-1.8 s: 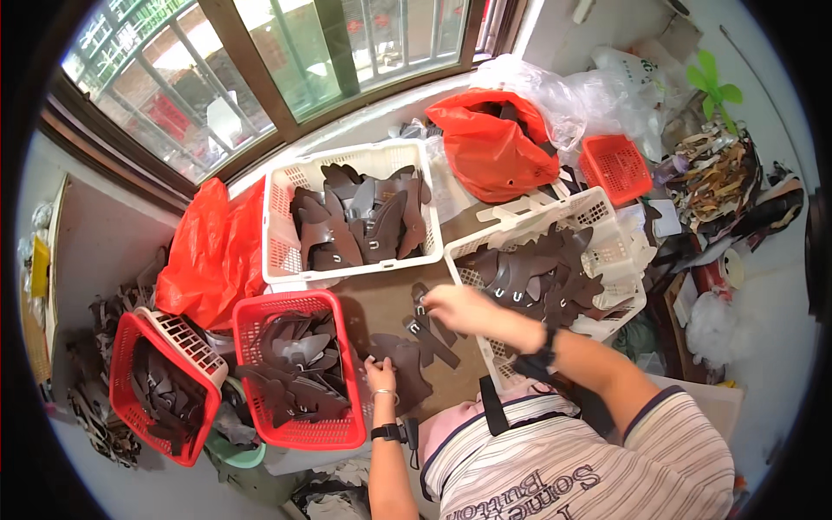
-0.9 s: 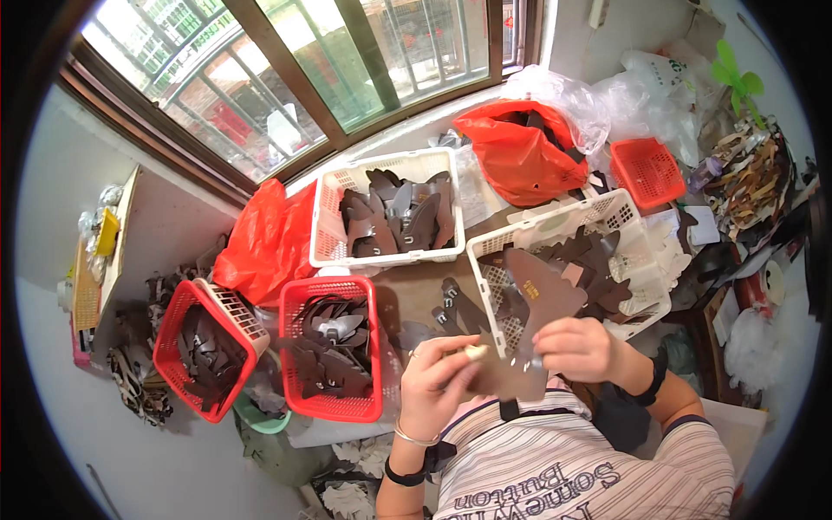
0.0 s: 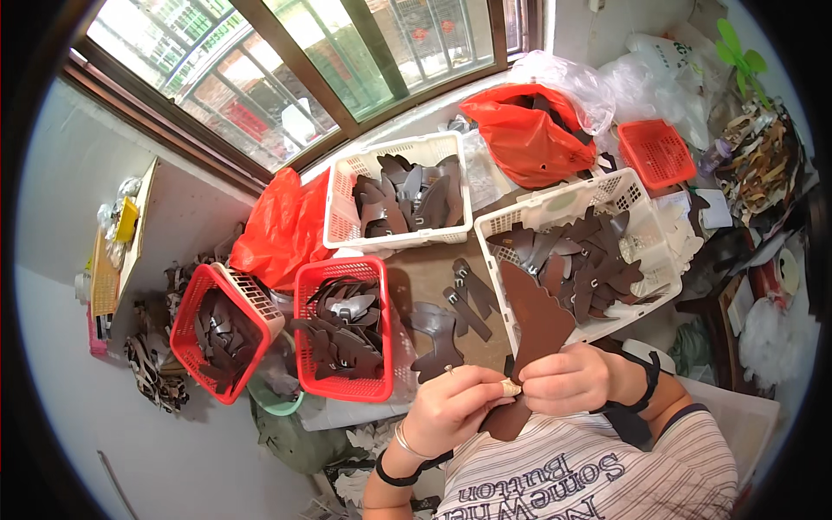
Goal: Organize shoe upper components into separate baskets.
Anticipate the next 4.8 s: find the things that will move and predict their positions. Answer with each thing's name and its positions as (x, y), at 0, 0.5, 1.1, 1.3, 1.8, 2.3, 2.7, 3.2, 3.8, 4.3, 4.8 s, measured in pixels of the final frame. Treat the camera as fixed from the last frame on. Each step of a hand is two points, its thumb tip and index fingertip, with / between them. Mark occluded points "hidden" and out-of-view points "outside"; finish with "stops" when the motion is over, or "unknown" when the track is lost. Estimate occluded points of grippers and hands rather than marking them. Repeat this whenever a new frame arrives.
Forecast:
brown leather shoe upper: (536, 341) (520, 367) (524, 348) (524, 344) (498, 342) (432, 339) (423, 325) (433, 323) (440, 337) (439, 340) (431, 325)
left hand: (500, 399)/(503, 387) (504, 431)/(504, 410) (499, 420)/(497, 402) (494, 417)/(492, 402) (483, 419)/(480, 397) (427, 360)/(427, 347) (410, 340)/(409, 331) (437, 340)/(436, 334) (432, 328)/(444, 342) (433, 335)/(423, 338) (438, 338)/(425, 327)
right hand: (536, 388)/(535, 396) (536, 409)/(536, 423) (534, 401)/(536, 411) (530, 399)/(530, 408) (515, 387)/(515, 387) (455, 364)/(443, 338) (433, 349)/(428, 326) (454, 349)/(455, 340) (444, 330)/(448, 323) (452, 285)/(450, 280) (536, 271)/(530, 266)

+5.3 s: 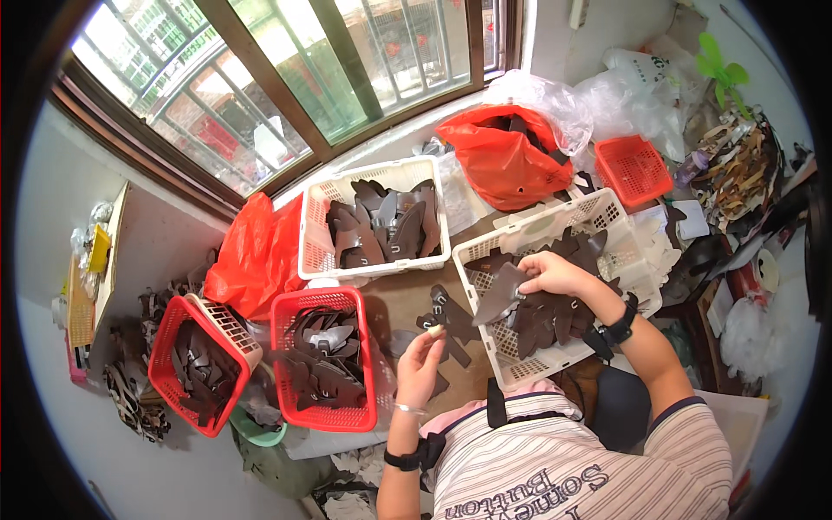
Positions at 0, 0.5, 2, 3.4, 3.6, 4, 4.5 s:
brown leather shoe upper: (504, 294) (478, 378) (482, 426) (442, 385) (443, 384) (430, 372) (427, 371)
left hand: (441, 344)/(439, 329) (396, 407)/(464, 386) (481, 439)/(483, 429) (429, 348)/(436, 366) (432, 347)/(437, 364) (415, 349)/(419, 371) (411, 377)/(410, 389)
right hand: (520, 289)/(516, 280) (504, 363)/(500, 359) (500, 449)/(497, 450) (438, 366)/(435, 367) (442, 360)/(437, 359) (428, 365)/(429, 352) (444, 372)/(441, 368)

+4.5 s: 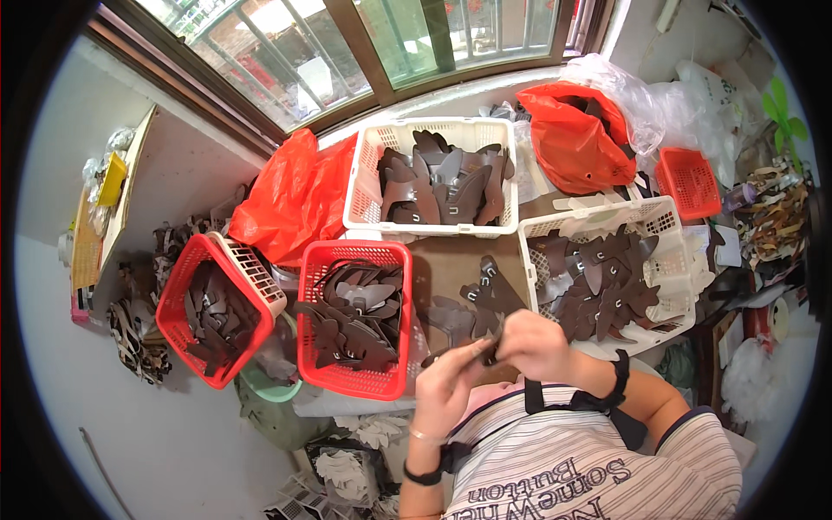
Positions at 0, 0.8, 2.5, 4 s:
brown leather shoe upper: (486, 352) (507, 381) (451, 335) (454, 330)
brown leather shoe upper: hidden hidden (555, 267) (557, 377)
left hand: (468, 356)/(463, 369) (520, 421)/(511, 412) (452, 357)/(438, 349) (552, 429)/(558, 408)
right hand: (503, 356)/(504, 352) (548, 410)/(551, 409) (557, 289)/(545, 275) (589, 407)/(590, 410)

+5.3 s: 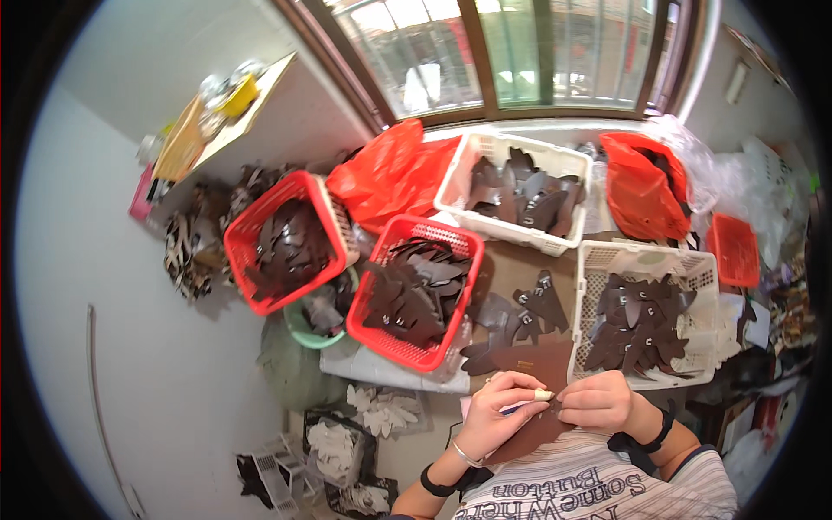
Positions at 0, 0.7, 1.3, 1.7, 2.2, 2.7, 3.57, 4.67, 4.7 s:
brown leather shoe upper: (536, 390) (464, 500) outside outside outside outside outside outside outside
left hand: (539, 405)/(544, 392) (453, 503)/(459, 495) outside outside outside outside outside outside outside
right hand: (567, 417)/(563, 413) (466, 500)/(454, 499) outside outside outside outside outside stops

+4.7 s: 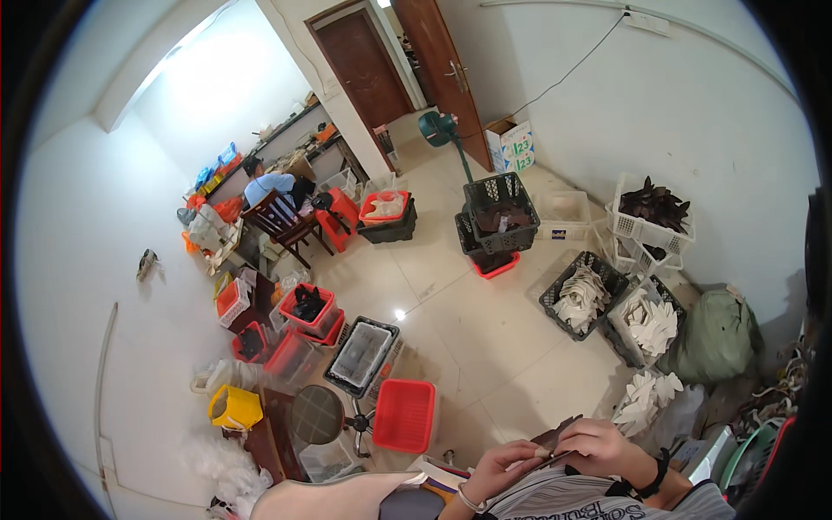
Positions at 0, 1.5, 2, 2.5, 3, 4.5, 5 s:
brown leather shoe upper: (549, 445) (542, 483) (569, 480) outside outside outside outside
left hand: (536, 462)/(545, 451) (555, 479)/(560, 473) (560, 478)/(567, 473) outside outside outside outside
right hand: (564, 457)/(559, 451) (564, 489)/(574, 473) (596, 501)/(614, 487) outside outside outside outside

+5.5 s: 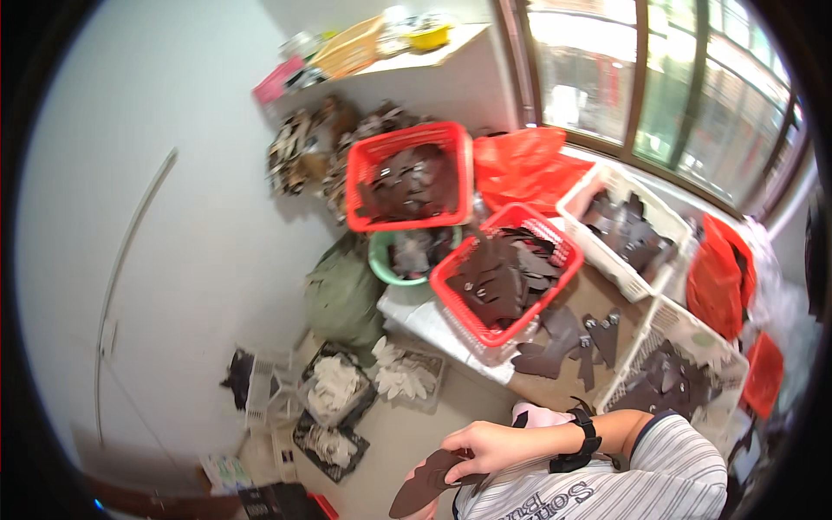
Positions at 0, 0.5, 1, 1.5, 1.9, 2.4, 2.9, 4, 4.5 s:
brown leather shoe upper: (432, 478) (453, 454) (480, 419) (475, 431) (458, 433) (386, 474) (355, 480) (386, 362) (398, 298)
left hand: (460, 447)/(466, 434) (472, 436)/(479, 430) (470, 444)/(471, 418) (471, 443)/(478, 434) (465, 455)/(463, 445) (415, 487)/(405, 486) (368, 503)/(363, 497) (388, 375)/(389, 381) (391, 304)/(390, 309)
right hand: (448, 480)/(454, 461) (472, 463)/(472, 443) (490, 423)/(488, 397) (515, 429)/(504, 431) (502, 447)/(488, 444) (434, 482)/(415, 486) (387, 508)/(370, 504) (394, 372)/(390, 346) (395, 315)/(407, 294)

